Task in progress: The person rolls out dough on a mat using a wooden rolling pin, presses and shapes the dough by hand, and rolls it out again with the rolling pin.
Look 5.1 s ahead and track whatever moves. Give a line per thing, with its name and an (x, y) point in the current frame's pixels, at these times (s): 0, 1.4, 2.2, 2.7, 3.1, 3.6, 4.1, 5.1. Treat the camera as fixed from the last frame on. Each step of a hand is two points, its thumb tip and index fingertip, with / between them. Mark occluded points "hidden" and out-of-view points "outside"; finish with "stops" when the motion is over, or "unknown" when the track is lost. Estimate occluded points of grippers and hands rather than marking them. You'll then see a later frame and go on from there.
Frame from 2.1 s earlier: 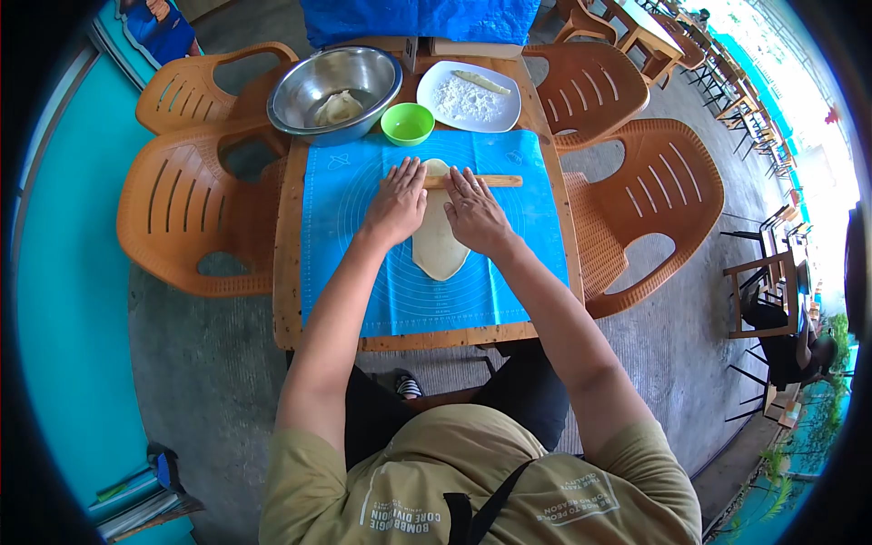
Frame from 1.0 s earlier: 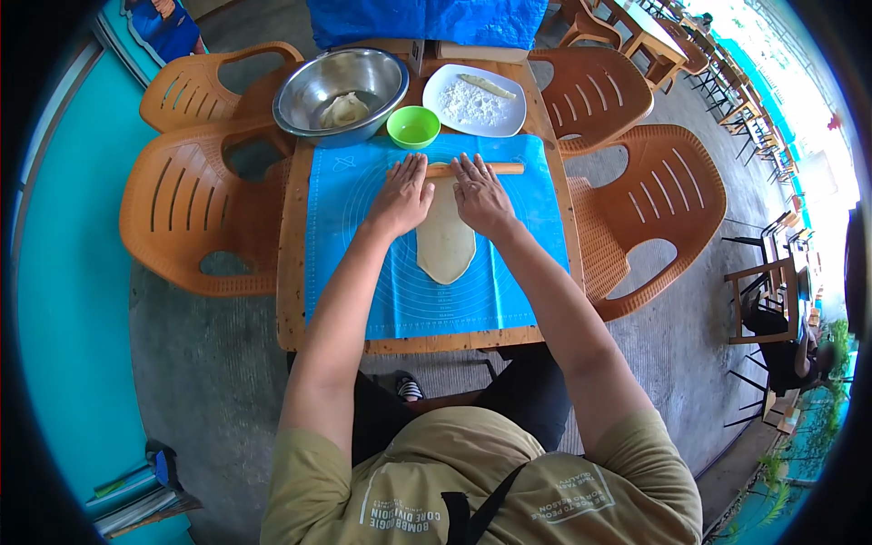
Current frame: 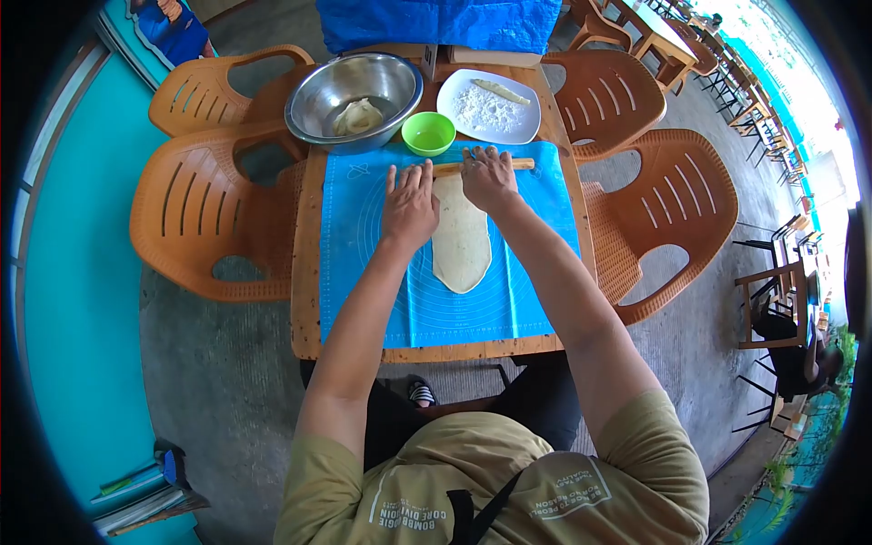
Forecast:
wooden rolling pin: (470, 166) (469, 170) (471, 184) (475, 202) (478, 202) (477, 218) (482, 233) (488, 267)
left hand: (430, 189)/(426, 160) (430, 207)/(426, 181) (432, 199)/(426, 165) (439, 217)/(429, 193) (442, 216)/(438, 186) (444, 243)/(441, 211) (449, 242)/(441, 210) (455, 285)/(451, 249)
right hand: (464, 163)/(467, 148) (484, 169)/(476, 159) (487, 193)/(474, 164) (500, 219)/(482, 193) (483, 212)/(484, 183) (482, 216)/(481, 188) (491, 249)/(486, 218) (506, 288)/(493, 257)

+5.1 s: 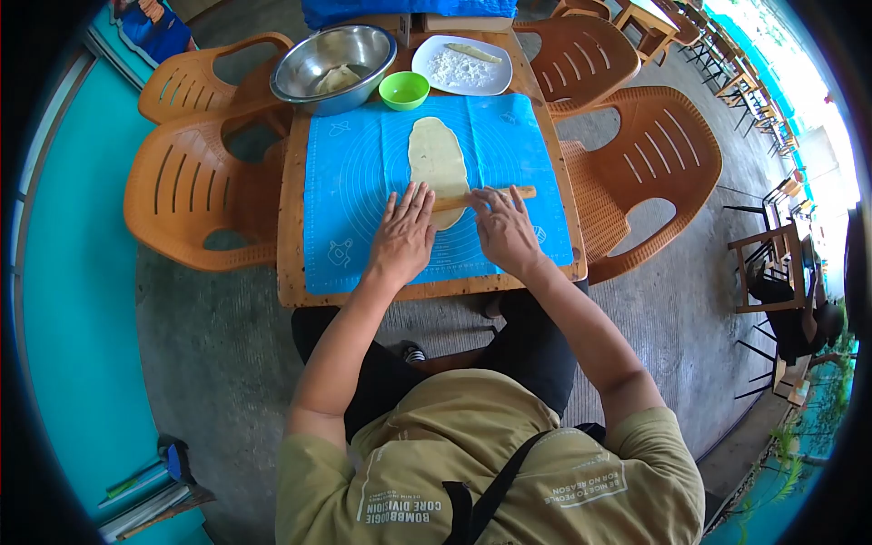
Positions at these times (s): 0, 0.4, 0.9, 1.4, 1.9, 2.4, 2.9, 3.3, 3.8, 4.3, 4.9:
wooden rolling pin: (465, 200) (468, 210) (468, 223) (471, 231) (470, 242) (457, 216) (451, 207) (450, 187) (449, 169) (447, 156) (450, 134)
left hand: (433, 220)/(428, 186) (434, 235)/(434, 201) (438, 262)/(438, 224) (436, 267)/(430, 230) (430, 271)/(425, 238) (437, 255)/(426, 218) (438, 269)/(423, 239) (443, 269)/(425, 243) stops
right hand: (485, 220)/(469, 192) (483, 222)/(476, 191) (487, 241)/(479, 210) (490, 253)/(481, 222) (493, 248)/(486, 222) (473, 220)/(468, 200) (439, 225)/(443, 186) (429, 180)/(443, 146) (427, 180)/(441, 146) (420, 177)/(436, 146) (423, 125)/(436, 105)

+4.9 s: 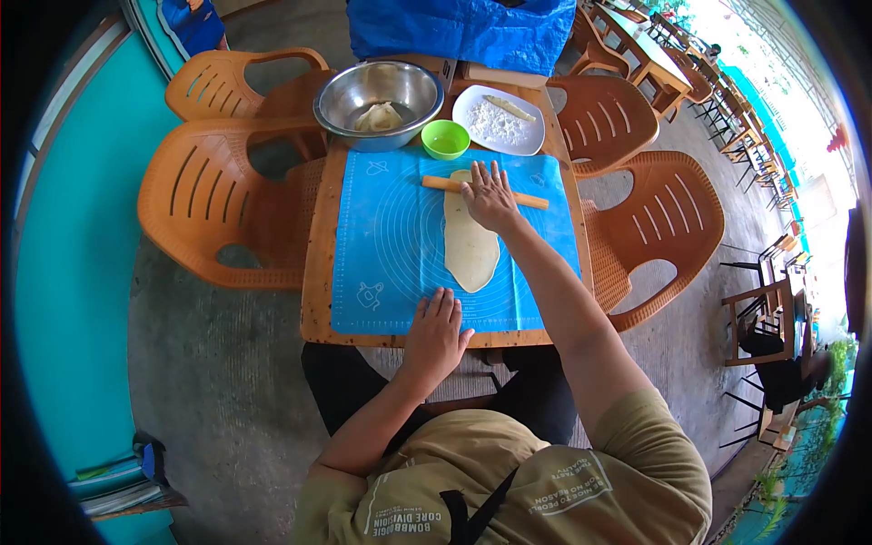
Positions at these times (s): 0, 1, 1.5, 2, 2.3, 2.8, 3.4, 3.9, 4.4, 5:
wooden rolling pin: (485, 191) (485, 175) (486, 178) (485, 224) (476, 250) (483, 248) (506, 245) (509, 235) (475, 238) (491, 240)
right hand: (462, 179)/(475, 159) (468, 166)/(480, 149) (484, 178)/(482, 164) (486, 228)/(488, 218) (473, 252)/(478, 238) (460, 262)/(467, 229) (500, 251)/(513, 222) (510, 249)/(518, 221) (449, 228)/(470, 197) (471, 213)/(489, 185)

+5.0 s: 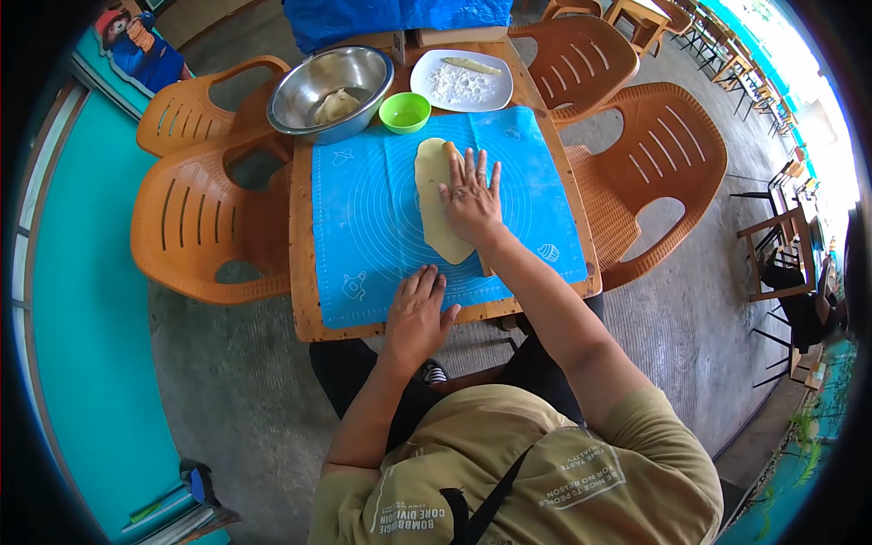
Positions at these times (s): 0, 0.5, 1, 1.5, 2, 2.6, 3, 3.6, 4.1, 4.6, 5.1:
wooden rolling pin: (469, 206) (486, 203) (456, 191) (457, 189) (483, 183) (458, 189) (441, 199) (455, 193) (460, 192) (467, 191) (479, 188)
right hand: (442, 183)/(456, 149) (478, 185)/(491, 161) (443, 170)/(455, 151) (420, 169)/(441, 137) (470, 149)/(490, 130) (449, 173)/(453, 151) (422, 179)/(426, 148) (442, 167)/(439, 138) (436, 175)/(443, 144) (448, 168)/(455, 141) (471, 165)/(480, 141)

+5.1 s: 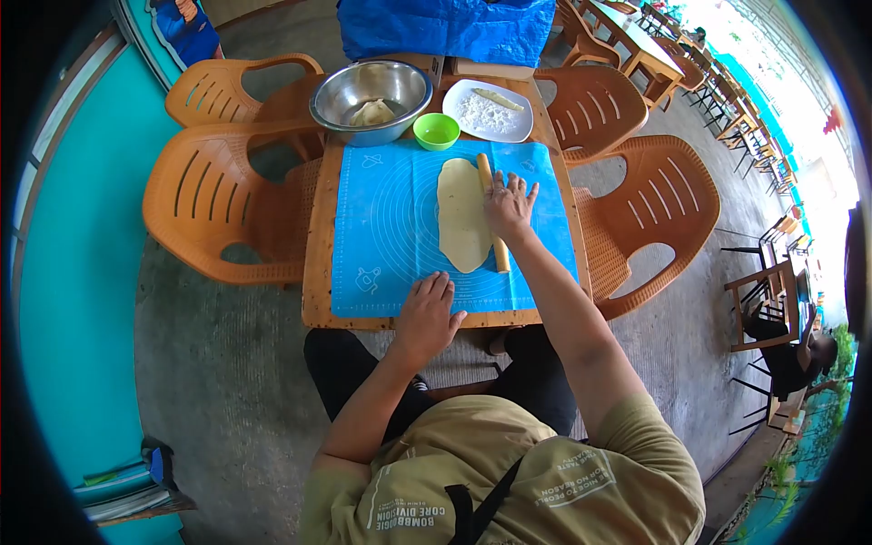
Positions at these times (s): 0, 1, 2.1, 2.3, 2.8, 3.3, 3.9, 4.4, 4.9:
wooden rolling pin: (493, 210) (481, 228) (477, 211) (471, 206) (467, 206) (455, 206) stops
right hand: (490, 187)/(499, 168) (460, 212)/(474, 186) (472, 203)/(483, 175) (462, 194)/(475, 168) (458, 186)/(467, 161) (429, 194)/(437, 171) (450, 183)/(456, 177) (442, 183)/(450, 168) (440, 186)/(444, 169)

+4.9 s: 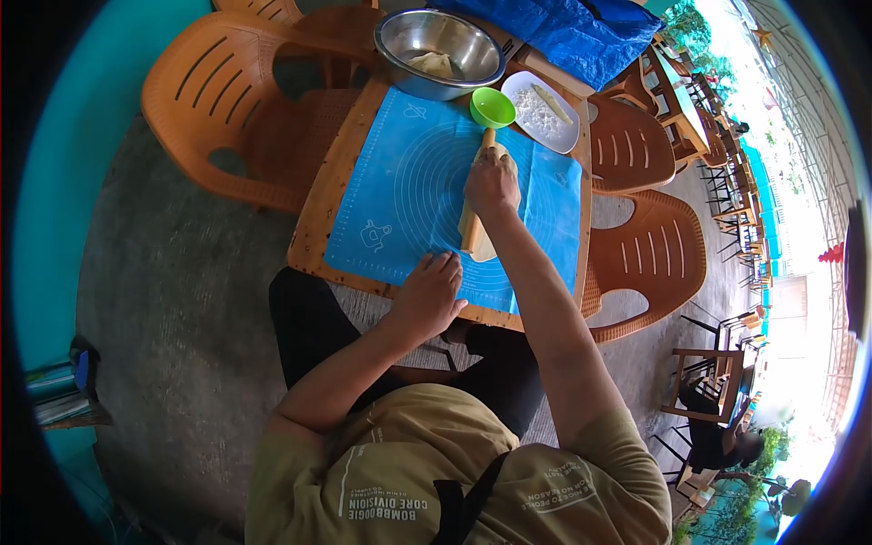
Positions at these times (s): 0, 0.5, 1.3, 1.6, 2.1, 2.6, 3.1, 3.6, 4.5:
wooden rolling pin: (478, 188) (476, 188) (467, 187) (460, 186) (462, 189) (500, 206) (493, 210) (466, 205) (480, 202)
right hand: (477, 166)/(485, 150) (468, 159)/(485, 144) (458, 169)/(470, 158) (447, 169)/(453, 162) (459, 179)/(471, 160) (491, 206)/(508, 181) (472, 192)/(502, 168) (422, 194)/(453, 166) (478, 198)/(487, 180)

